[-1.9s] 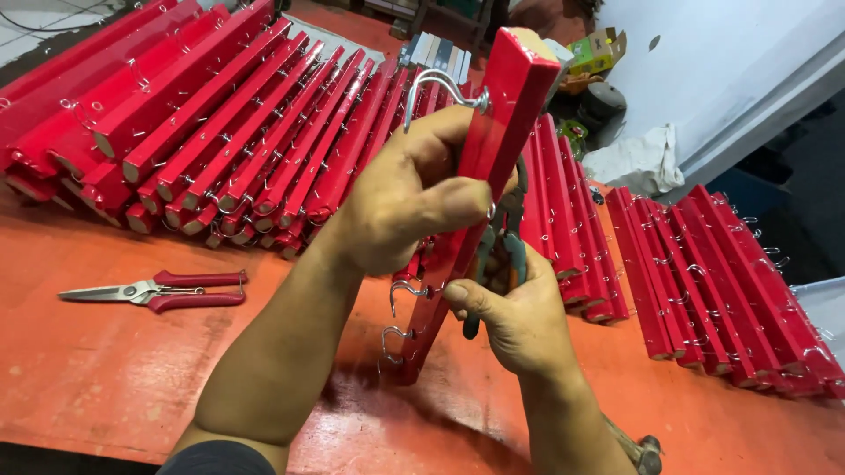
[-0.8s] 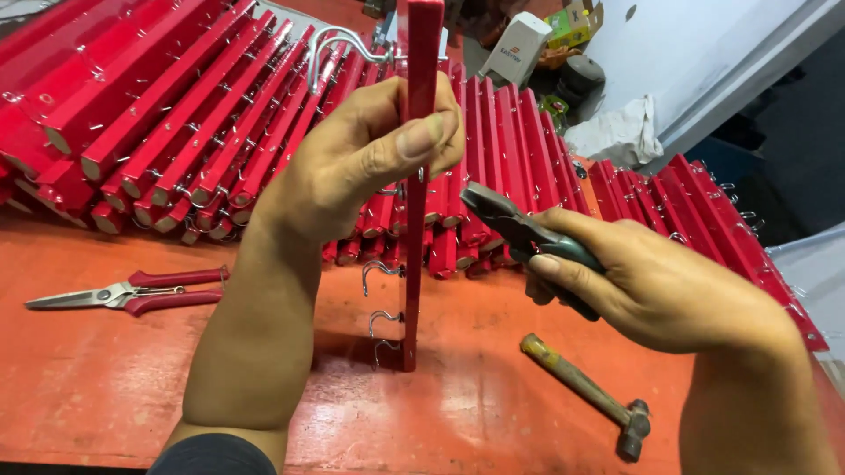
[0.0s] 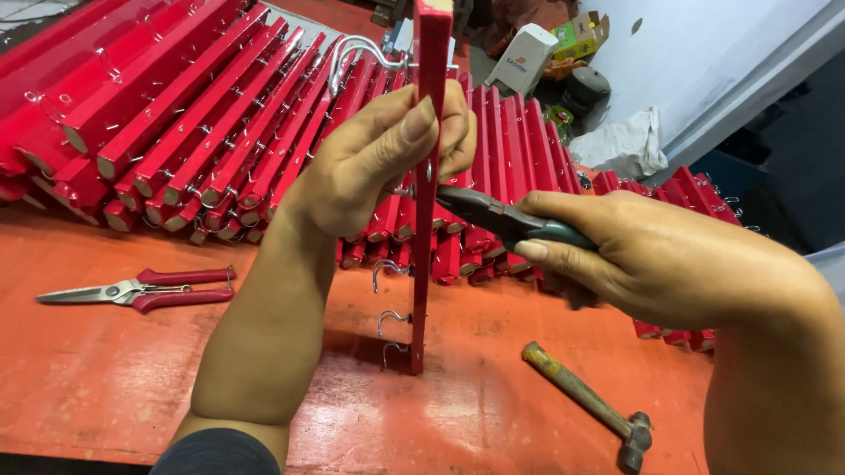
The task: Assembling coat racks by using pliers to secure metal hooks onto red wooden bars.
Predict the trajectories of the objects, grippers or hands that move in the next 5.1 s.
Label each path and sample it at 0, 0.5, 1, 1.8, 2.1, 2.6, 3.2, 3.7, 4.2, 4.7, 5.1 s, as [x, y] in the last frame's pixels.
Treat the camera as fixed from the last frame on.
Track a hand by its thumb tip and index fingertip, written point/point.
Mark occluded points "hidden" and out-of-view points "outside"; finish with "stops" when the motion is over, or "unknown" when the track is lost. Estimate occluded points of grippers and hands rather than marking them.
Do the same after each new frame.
red wooden bar with metal hooks: [425, 205] [416, 200] [436, 202] [467, 207] [468, 208] [469, 208] [466, 205] [483, 222] [465, 215] [503, 224] [472, 278]
pliers with dark green handles: [515, 227] [454, 254] [467, 238] [488, 234] [490, 236] [483, 235] [490, 236] [485, 238] [476, 232] [520, 224] [494, 277]
left hand: [429, 118]/[446, 155] [414, 94]/[443, 125] [450, 116]/[447, 153] [432, 72]/[438, 36] [434, 87]/[447, 34] [427, 91]/[441, 29] outside/[595, 3] outside/[581, 12] outside outside/[588, 26] [588, 30]/[550, 88]
right hand: [519, 253]/[520, 255] [481, 221]/[458, 304] [438, 288]/[442, 266] [441, 279]/[458, 260] [440, 283]/[450, 257] [434, 285]/[456, 267] [443, 280]/[474, 270] [439, 275]/[468, 269] [431, 269]/[452, 253] [469, 268]/[481, 256] [445, 316]/[458, 298]

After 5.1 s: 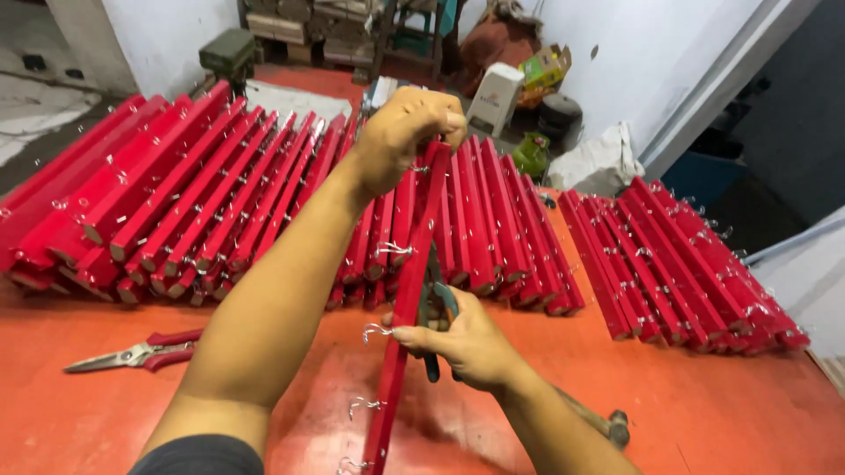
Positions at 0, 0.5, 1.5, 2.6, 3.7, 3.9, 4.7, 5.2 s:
red wooden bar with metal hooks: [405, 303] [361, 329] [328, 327] [340, 324] [387, 361] [411, 352] [566, 203] [551, 219]
pliers with dark green handles: [434, 301] [406, 349] [455, 271] [385, 306] [393, 345] [421, 316] [576, 195] [552, 202]
left hand: [449, 112]/[436, 152] [405, 170]/[401, 208] [401, 199]/[408, 217] [371, 196]/[379, 219] [397, 177]/[420, 210] [423, 186]/[443, 196] [475, 255]/[469, 238] [477, 250]/[472, 237]
right hand: [395, 339]/[408, 322] [376, 379]/[386, 371] [456, 265]/[445, 285] [386, 286]/[370, 317] [404, 333]/[394, 325] [434, 312]/[425, 298] [562, 219]/[577, 218] [544, 222]/[554, 222]

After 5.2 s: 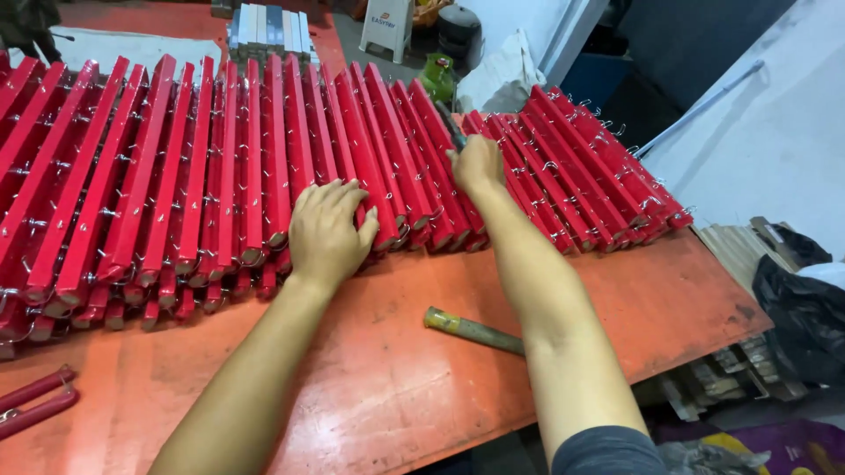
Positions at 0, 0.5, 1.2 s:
red wooden bar with metal hooks: [449, 156] [464, 163] [475, 153]
pliers with dark green handles: [454, 132] [457, 140] [553, 177]
left hand: [375, 207]/[365, 193] [376, 210]/[370, 195] [512, 229]/[510, 206]
right hand: [450, 156]/[461, 154] [452, 159]/[461, 159] [551, 204]/[561, 197]

